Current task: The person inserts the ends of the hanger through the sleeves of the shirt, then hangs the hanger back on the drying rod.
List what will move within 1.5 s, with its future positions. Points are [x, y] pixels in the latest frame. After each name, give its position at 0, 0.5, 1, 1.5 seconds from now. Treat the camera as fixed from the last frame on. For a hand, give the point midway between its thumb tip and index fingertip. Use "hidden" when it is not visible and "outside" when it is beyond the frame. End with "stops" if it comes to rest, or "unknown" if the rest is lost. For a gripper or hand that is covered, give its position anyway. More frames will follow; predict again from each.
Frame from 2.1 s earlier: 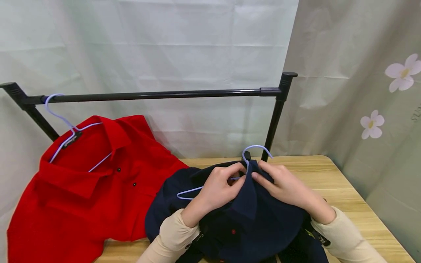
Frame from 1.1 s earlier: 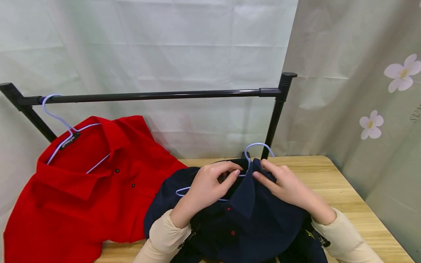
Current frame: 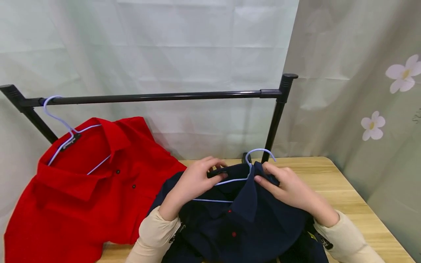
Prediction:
lavender wire hanger: [249, 179] [249, 180] [252, 175] [256, 173]
left hand: [219, 172] [209, 181] [201, 179] [189, 185]

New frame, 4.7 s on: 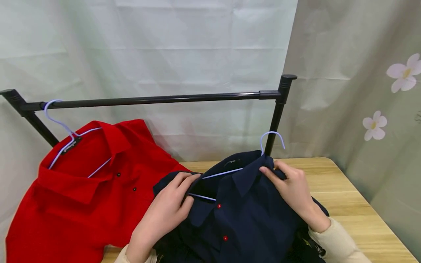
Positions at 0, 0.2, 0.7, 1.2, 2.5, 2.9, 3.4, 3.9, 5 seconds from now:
lavender wire hanger: [259, 167] [259, 168] [254, 171] [248, 173] [240, 177] [238, 179] [232, 177] [224, 174] [215, 171]
left hand: [188, 185] [196, 183] [213, 180] [232, 178] [210, 188] [207, 191] [202, 190] [195, 185] [186, 183]
right hand: [261, 175] [262, 177] [258, 178] [251, 179] [243, 183] [241, 186] [241, 186] [250, 178] [260, 189]

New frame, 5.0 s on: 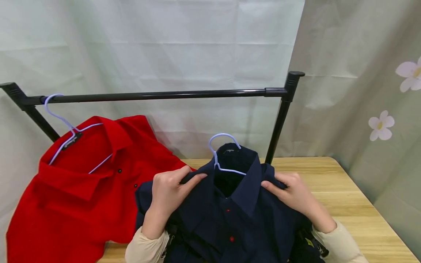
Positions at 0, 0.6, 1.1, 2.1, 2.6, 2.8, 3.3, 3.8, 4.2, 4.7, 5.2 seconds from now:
navy blue shirt with red buttons: [229, 219] [230, 220] [229, 218] [230, 218] [227, 218] [226, 218] [222, 219] [220, 219] [225, 217] [224, 216] [217, 212]
lavender wire hanger: [218, 169] [219, 168] [227, 162] [232, 161] [226, 159] [224, 160] [216, 160] [217, 162] [223, 160] [220, 154] [209, 144]
left hand: [188, 181] [190, 178] [176, 172] [167, 179] [158, 171] [161, 173] [152, 167] [147, 177] [152, 180] [142, 180] [126, 175]
right hand: [264, 189] [270, 187] [270, 175] [281, 178] [277, 180] [272, 179] [267, 179] [266, 177] [273, 175] [279, 174] [278, 166]

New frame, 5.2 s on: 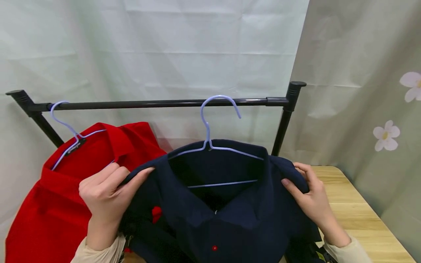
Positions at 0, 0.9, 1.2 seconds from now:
navy blue shirt with red buttons: [217, 221] [211, 210] [212, 199]
lavender wire hanger: [210, 151] [172, 129] [160, 121]
left hand: [126, 182] [103, 168] [98, 168]

